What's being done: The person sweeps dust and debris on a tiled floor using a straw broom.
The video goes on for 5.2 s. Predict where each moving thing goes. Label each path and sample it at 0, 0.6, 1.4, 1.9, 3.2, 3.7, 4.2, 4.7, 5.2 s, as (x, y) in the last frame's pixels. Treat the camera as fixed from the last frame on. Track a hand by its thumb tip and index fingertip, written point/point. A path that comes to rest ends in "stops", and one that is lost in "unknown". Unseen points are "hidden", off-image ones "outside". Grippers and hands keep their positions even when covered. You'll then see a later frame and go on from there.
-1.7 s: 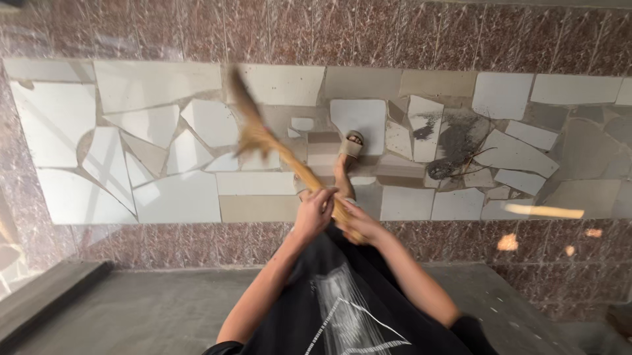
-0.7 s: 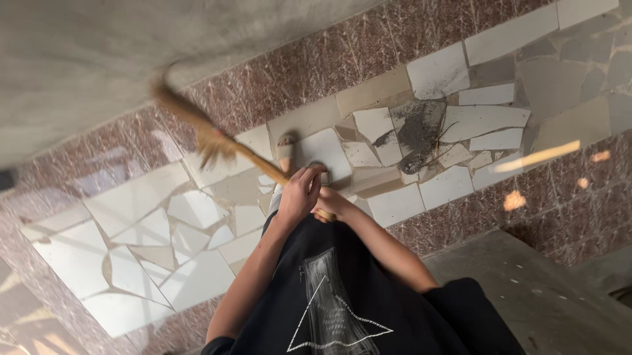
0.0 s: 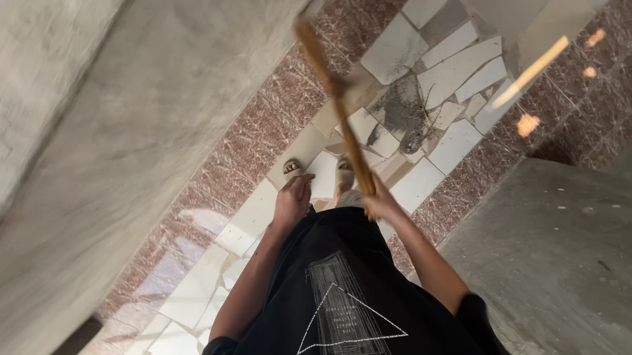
straw broom: (340, 106) (404, 80) (402, 50) (390, 77) (414, 186) (491, 112) (384, 237) (507, 121) (448, 226)
left hand: (308, 183)/(312, 175) (366, 166)/(367, 157) (399, 121)/(402, 113) (448, 94)/(452, 87) (472, 64)/(473, 67) (478, 82)/(476, 88) (458, 76)/(458, 79) (460, 97)/(461, 100) (480, 120)/(480, 121)
right hand: (364, 203)/(372, 169) (403, 148)/(407, 136) (403, 96)/(402, 94) (427, 159)/(424, 141) (380, 160)/(382, 161) (405, 125)/(403, 135) (356, 201)/(349, 204) (433, 125)/(431, 133) (386, 223)/(379, 234)

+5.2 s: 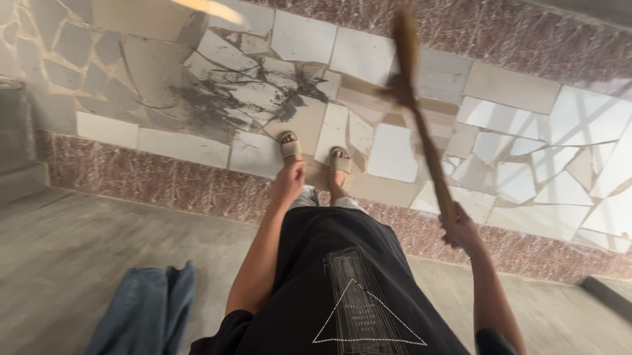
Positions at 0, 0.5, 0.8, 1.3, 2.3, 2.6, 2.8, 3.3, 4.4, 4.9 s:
straw broom: (416, 110) (291, 89) (276, 57) (468, 61) outside outside outside outside (159, 4) (259, 49)
left hand: (303, 169)/(303, 163) (263, 161)/(265, 154) (269, 136)/(272, 129) (294, 116)/(295, 107) (343, 31)/(346, 24) (305, 10)/(307, 7) outside outside (192, 19)/(187, 16) outside
right hand: (437, 216)/(450, 202) (304, 153)/(303, 141) (329, 165)/(334, 144) (444, 116)/(453, 106) (454, 73)/(463, 64) (391, 1)/(393, 6) outside/(329, 5) (410, 33)/(414, 26) outside (262, 6)/(263, 18)

